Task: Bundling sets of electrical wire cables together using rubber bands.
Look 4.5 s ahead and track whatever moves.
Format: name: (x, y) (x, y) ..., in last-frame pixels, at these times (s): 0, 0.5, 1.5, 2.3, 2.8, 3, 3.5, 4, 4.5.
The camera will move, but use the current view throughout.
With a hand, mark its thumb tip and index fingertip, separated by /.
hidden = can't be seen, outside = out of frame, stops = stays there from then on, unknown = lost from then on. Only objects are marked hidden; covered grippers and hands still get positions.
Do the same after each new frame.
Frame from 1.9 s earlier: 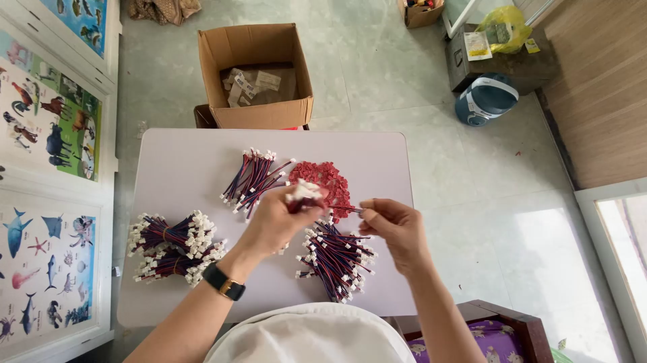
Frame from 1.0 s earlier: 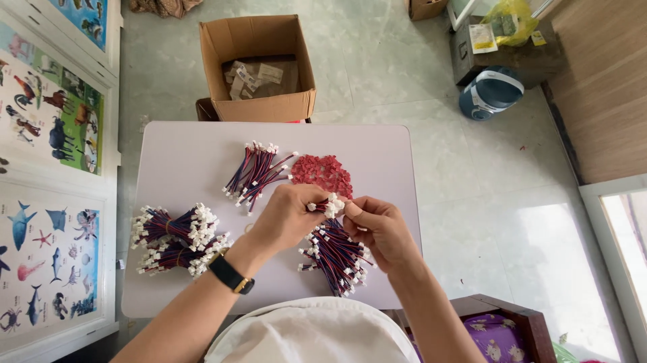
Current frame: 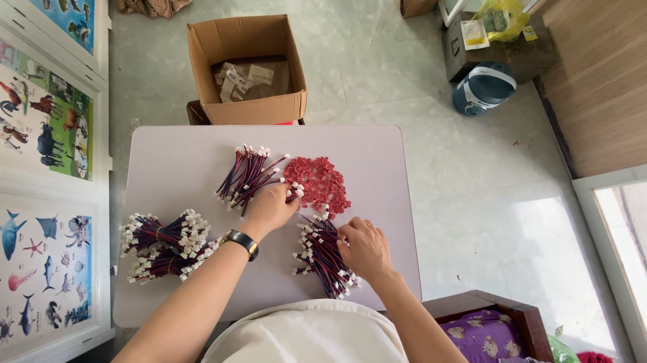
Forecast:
bunch of red-blue wires with white connectors: (291, 193) (303, 193) (311, 202) (311, 201) (291, 189) (290, 198) (276, 186) (311, 196) (313, 200)
left hand: (298, 203)/(289, 197) (304, 200)/(298, 199) (327, 207)/(304, 218) (335, 206)/(316, 219) (292, 196)/(295, 197) (296, 209)/(286, 203) (297, 195)/(288, 192) (330, 207)/(325, 206) (336, 212)/(327, 217)
right hand: (338, 242)/(342, 240) (344, 217)/(341, 217) (338, 205)/(339, 200) (338, 198)/(330, 206) (375, 198)/(373, 199) (369, 233)/(363, 223) (355, 218)/(354, 216) (337, 211)/(339, 200) (338, 208)/(333, 211)

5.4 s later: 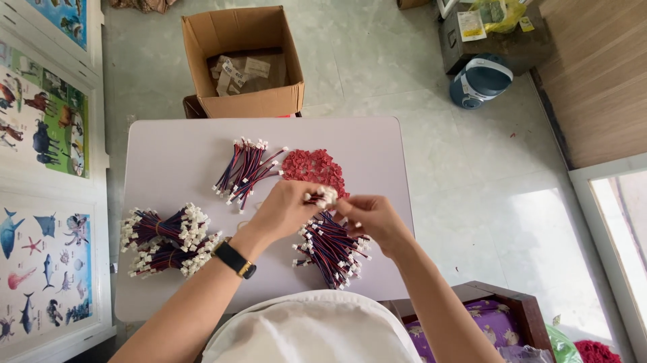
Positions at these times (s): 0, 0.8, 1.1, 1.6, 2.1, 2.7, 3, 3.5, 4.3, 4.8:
bunch of red-blue wires with white connectors: (318, 198) (292, 174) (317, 188) (315, 179) (320, 188) (319, 189) (280, 178) (311, 197) (300, 173) (319, 189)
left hand: (330, 196)/(328, 206) (312, 182)/(304, 180) (327, 195)/(326, 200) (334, 186)/(331, 197) (336, 193)/(328, 206) (343, 196)/(329, 205) (293, 188)/(288, 199) (300, 199)/(301, 194) (322, 188)/(319, 186) (336, 195)/(329, 205)
right hand: (338, 203)/(335, 210) (353, 212)/(350, 201) (341, 205)/(336, 193) (338, 197)/(340, 193) (342, 194)/(347, 182) (346, 192)/(340, 194) (348, 229)/(360, 222) (363, 231)/(359, 222) (348, 203)/(347, 198) (338, 197)/(347, 179)

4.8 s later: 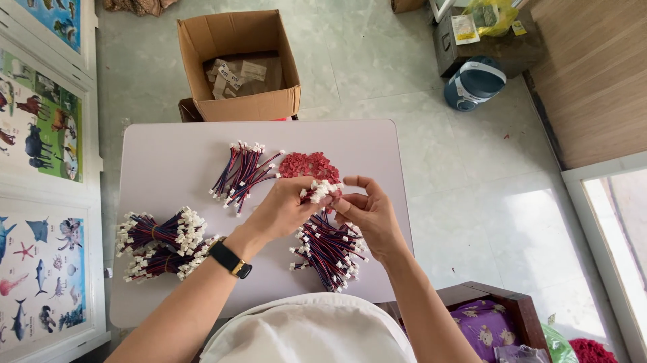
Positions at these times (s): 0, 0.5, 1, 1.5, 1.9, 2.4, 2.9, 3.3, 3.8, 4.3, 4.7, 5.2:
bunch of red-blue wires with white connectors: (316, 193) (321, 194) (323, 198) (316, 196) (316, 205) (319, 192) (327, 202) (332, 204) (277, 179) (308, 192) (296, 175) (324, 203)
single red-blue wire: hidden hidden hidden hidden (345, 221) (336, 212) hidden hidden hidden hidden hidden hidden
left hand: (333, 198)/(327, 208) (338, 195)/(328, 209) (335, 202)/(336, 202) (310, 204)/(310, 194) (306, 207)/(307, 201) (341, 205)/(331, 211) (348, 211)/(334, 220) (353, 210)/(332, 224) (288, 189)/(284, 196) (303, 200)/(300, 191) (322, 187)/(313, 190) (349, 211)/(321, 219)
right hand: (335, 200)/(344, 182) (344, 195)/(338, 197) (346, 197)/(343, 201) (365, 235)/(364, 233) (366, 229)/(362, 222) (341, 204)/(340, 204) (355, 204)/(363, 191) (355, 205)/(350, 210) (348, 232)/(349, 230) (344, 237)/(350, 231) (352, 219)/(350, 213) (346, 205)/(343, 211)

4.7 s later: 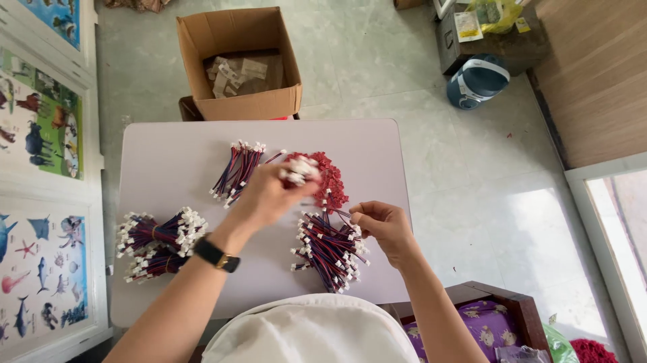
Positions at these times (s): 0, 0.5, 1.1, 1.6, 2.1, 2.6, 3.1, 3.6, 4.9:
bunch of red-blue wires with white connectors: (297, 173) (325, 201) (292, 177) (321, 201) (326, 197) (319, 192) (319, 193) (319, 196) (325, 200)
left hand: (324, 186)/(314, 188) (351, 210)/(323, 217) (314, 186)/(307, 192) (316, 209)/(316, 197) (337, 204)/(336, 203) (334, 200)/(333, 202) (344, 204)/(328, 212) (346, 207)/(328, 216) (316, 207)/(320, 193)
right hand: (353, 217)/(352, 212) (348, 203)/(344, 209) (347, 225)/(354, 222) (362, 231)/(359, 226) (345, 198)/(341, 203) (348, 199)/(341, 200) (341, 201)/(337, 204) (346, 204)/(341, 208) (359, 234)/(357, 230)

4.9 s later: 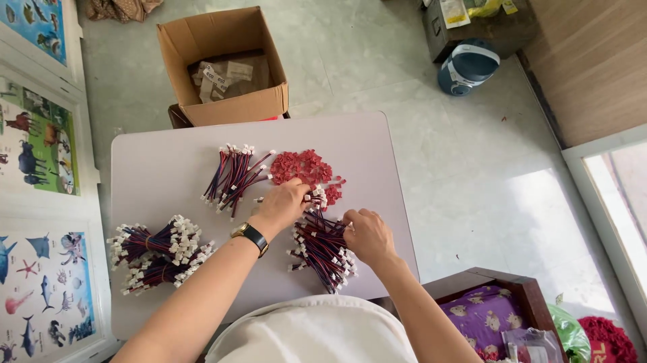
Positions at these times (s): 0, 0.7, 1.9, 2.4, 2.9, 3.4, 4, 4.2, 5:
bunch of red-blue wires with white connectors: (312, 198) (307, 192) (319, 197) (317, 195) (298, 188) (313, 197) (312, 195) (318, 202) (313, 201)
left hand: (305, 205)/(307, 192) (325, 201)/(310, 208) (330, 202)/(326, 205) (312, 209)/(308, 194) (309, 200)/(302, 195) (327, 212)/(315, 214) (330, 205)/(322, 212) (332, 214)/(325, 216) (334, 209)/(313, 221)
right hand: (348, 229)/(347, 226) (335, 205)/(337, 187) (338, 199)/(334, 205) (356, 240)/(353, 232) (358, 231)/(354, 227) (344, 220)/(340, 225) (338, 213)/(335, 210) (338, 211)/(340, 197) (337, 205)/(333, 206)

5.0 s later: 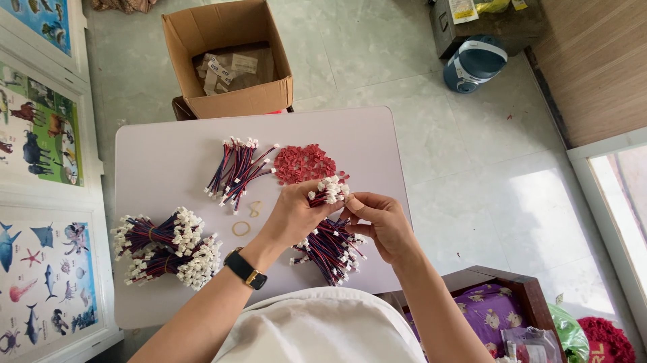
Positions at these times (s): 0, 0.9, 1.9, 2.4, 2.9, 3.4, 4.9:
bunch of red-blue wires with white connectors: (326, 194) (302, 168) (313, 184) (318, 186) (309, 181) (354, 167) (339, 186)
single red-blue wire: hidden hidden hidden hidden hidden (362, 225) (361, 201)
left hand: (347, 203)/(324, 214) (315, 181)/(305, 190) (330, 192)/(314, 201) (346, 194)/(318, 206) (321, 193)/(309, 199) (345, 173)/(342, 167) (355, 195)/(352, 195)
right hand: (348, 199)/(343, 200) (323, 234)/(327, 233) (333, 197)/(337, 181) (341, 191)/(335, 194) (355, 232)/(361, 229) (379, 226)/(374, 227) (365, 193)/(357, 196)

